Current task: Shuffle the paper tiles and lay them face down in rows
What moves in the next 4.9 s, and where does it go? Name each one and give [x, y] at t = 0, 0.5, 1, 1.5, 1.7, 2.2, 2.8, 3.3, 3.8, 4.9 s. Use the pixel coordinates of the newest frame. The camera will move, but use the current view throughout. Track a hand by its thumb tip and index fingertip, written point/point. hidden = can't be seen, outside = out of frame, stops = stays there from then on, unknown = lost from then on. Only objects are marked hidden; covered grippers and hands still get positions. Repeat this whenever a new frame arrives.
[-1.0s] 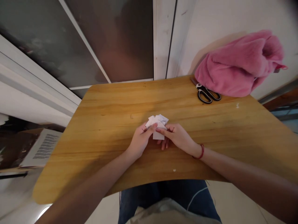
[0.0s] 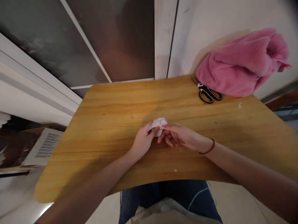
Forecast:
stack of white paper tiles: [158, 126] [152, 119] [153, 121] [157, 123] [161, 122] [158, 122] [157, 125] [158, 123] [154, 120] [154, 122]
left hand: [161, 126]/[162, 125] [155, 121]/[156, 120] [152, 119]/[154, 117] [156, 122]/[158, 122] [157, 121]/[162, 121] [157, 124]/[159, 124] [152, 121]/[151, 120] [152, 119]/[153, 120] [152, 120]/[154, 119] [155, 121]/[157, 119]
right hand: [162, 125]/[160, 139] [159, 134]/[157, 136] [162, 123]/[161, 125] [159, 128]/[161, 132] [158, 130]/[159, 131] [160, 127]/[162, 132] [160, 129]/[164, 138] [161, 125]/[163, 133] [162, 123]/[168, 133] [158, 129]/[164, 129]

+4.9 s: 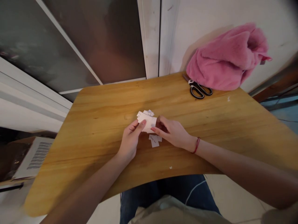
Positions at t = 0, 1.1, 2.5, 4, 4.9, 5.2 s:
stack of white paper tiles: [147, 121] [152, 125] [157, 135] [158, 152] [152, 148] [147, 140]
left hand: [147, 120]/[149, 118] [152, 124]/[154, 126] [155, 134]/[157, 129] [166, 141]/[163, 138] [154, 134]/[152, 142] [143, 124]/[146, 131]
right hand: [151, 129]/[157, 128] [151, 127]/[163, 140] [164, 112]/[168, 123] [162, 112]/[164, 119] [162, 115]/[160, 125] [148, 140]/[146, 144]

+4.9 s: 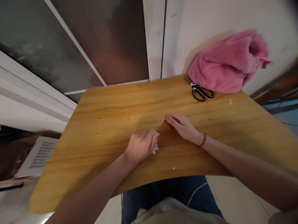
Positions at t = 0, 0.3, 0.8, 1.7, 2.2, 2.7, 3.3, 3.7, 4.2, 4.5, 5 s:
stack of white paper tiles: [155, 148] [150, 140] [153, 134] [157, 129] [155, 129] [155, 130] [152, 128] [151, 128] [152, 130] [153, 129] [151, 127]
white paper tile: hidden hidden hidden hidden hidden hidden [180, 102] [176, 104] [176, 103] [176, 104] [170, 107]
left hand: [157, 135]/[155, 142] [147, 125]/[150, 132] [149, 120]/[153, 127] [155, 124]/[156, 125] [157, 127]/[155, 124] [161, 130]/[158, 125] [156, 127]/[153, 122] [156, 127]/[152, 123] [157, 128]/[154, 124] [158, 128]/[155, 125] [157, 127]/[153, 122]
right hand: [166, 116]/[163, 126] [153, 140]/[150, 144] [153, 136]/[157, 141] [158, 124]/[166, 132] [158, 126]/[159, 122] [160, 125]/[159, 118] [182, 103]/[181, 100] [177, 105]/[176, 102] [177, 104]/[177, 100] [178, 104]/[177, 100] [169, 109]/[169, 101]

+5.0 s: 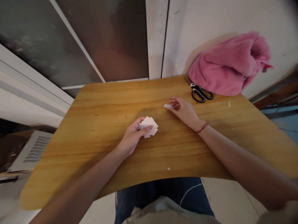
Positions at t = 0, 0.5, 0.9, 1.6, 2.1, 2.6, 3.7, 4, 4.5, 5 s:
stack of white paper tiles: [148, 126] [147, 125] [148, 126] [148, 126] [147, 127] [151, 133] [146, 128] [150, 130] [152, 136] [150, 139]
white paper tile: [168, 106] [166, 104] [163, 100] stops
white paper tile: hidden hidden hidden [153, 120] [168, 109] stops
white paper tile: hidden hidden hidden hidden hidden [154, 125] [156, 111] stops
left hand: [154, 126]/[151, 121] [152, 124]/[149, 119] [153, 125]/[150, 120] [153, 124]/[150, 122] [153, 124]/[150, 123] [159, 132]/[153, 130] [153, 125]/[148, 125] [151, 124]/[153, 126] [152, 129]/[151, 128] [148, 123]/[145, 125]
right hand: [168, 109]/[169, 100] [171, 113]/[164, 100] [167, 112]/[167, 93] [156, 123]/[160, 126] [168, 106]/[175, 108] [153, 126]/[157, 127] [158, 106]/[157, 103] [152, 128]/[152, 124] [148, 136]/[148, 137] [148, 139]/[148, 147]

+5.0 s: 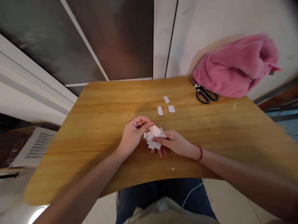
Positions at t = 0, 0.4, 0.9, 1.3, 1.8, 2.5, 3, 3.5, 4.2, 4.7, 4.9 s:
stack of white paper tiles: [155, 138] [153, 150] [158, 135] [158, 135] [158, 136] [158, 137] [156, 141] [158, 135] stops
white paper tile: [155, 130] [145, 130] hidden hidden hidden hidden [146, 127] stops
white paper tile: hidden hidden hidden hidden hidden [152, 130] [137, 103] [140, 102] stops
left hand: [153, 122]/[150, 124] [148, 124]/[146, 125] [153, 126]/[151, 126] [155, 127]/[152, 128] [155, 128]/[152, 129] [154, 127]/[150, 127] [138, 98]/[135, 100] [158, 119]/[158, 117] [146, 111]/[144, 112] [142, 111]/[140, 112] [140, 109]/[137, 106]
right hand: [152, 139]/[152, 146] [151, 151]/[152, 158] [154, 135]/[152, 140] [154, 134]/[154, 139] [154, 136]/[153, 142] [155, 135]/[154, 143] [153, 139]/[155, 150] [156, 133]/[155, 143] [154, 136]/[155, 145] stops

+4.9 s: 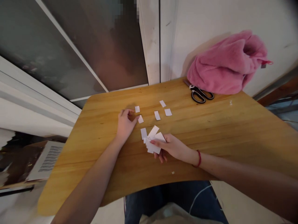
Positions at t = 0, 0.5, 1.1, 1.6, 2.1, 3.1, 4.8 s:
stack of white paper tiles: [155, 141] [154, 144] [152, 152] [150, 162] [156, 142] [160, 131] [156, 137]
white paper tile: [154, 131] [152, 124] [157, 124] [175, 128] stops
left hand: [138, 116]/[135, 113] [150, 119]/[149, 119] [154, 121]/[152, 121] [172, 123]/[171, 125] [164, 122]/[163, 122] [160, 127]/[160, 123] [147, 118]/[152, 117]
right hand: [150, 141]/[154, 150] [150, 141]/[153, 150] [149, 152]/[153, 157] [149, 163]/[150, 166] [152, 139]/[152, 149] [160, 127]/[155, 136] [152, 136]/[155, 140]

